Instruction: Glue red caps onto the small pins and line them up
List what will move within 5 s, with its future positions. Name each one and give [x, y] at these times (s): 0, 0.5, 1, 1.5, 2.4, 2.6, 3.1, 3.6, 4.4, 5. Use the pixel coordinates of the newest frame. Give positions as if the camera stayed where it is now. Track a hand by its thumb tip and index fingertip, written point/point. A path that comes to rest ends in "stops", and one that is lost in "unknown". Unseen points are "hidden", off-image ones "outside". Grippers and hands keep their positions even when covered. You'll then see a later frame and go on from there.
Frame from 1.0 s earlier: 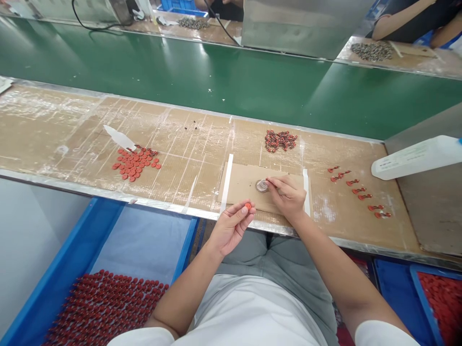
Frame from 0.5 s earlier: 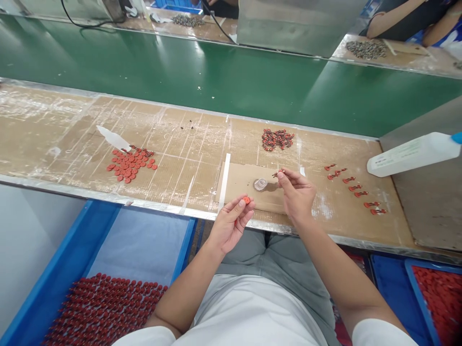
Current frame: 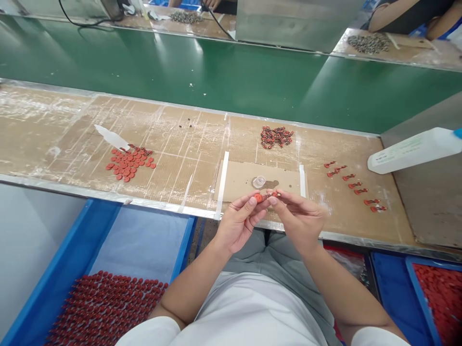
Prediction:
red round cap: [258, 198] [259, 199] [256, 199] [255, 200] [257, 201] [259, 201] [260, 201] [264, 201] [283, 205] [304, 204]
small red and metal pin: [274, 194] [269, 196] [265, 197] [262, 198] [267, 201] [268, 201] [268, 200] [274, 197] [290, 197] [318, 198]
left hand: [256, 199]/[259, 192] [255, 198]/[260, 194] [252, 198]/[257, 195] [252, 200]/[256, 197] [256, 203]/[258, 197] [258, 203]/[259, 196] [257, 201]/[257, 200] [263, 203]/[263, 199] [281, 206]/[274, 205] [299, 203]/[297, 203]
right hand: [271, 202]/[277, 191] [267, 204]/[272, 195] [264, 205]/[267, 195] [262, 206]/[265, 197] [264, 207]/[268, 197] [265, 207]/[271, 198] [266, 206]/[271, 197] [270, 202]/[276, 193] [285, 202]/[285, 193] [314, 204]/[316, 196]

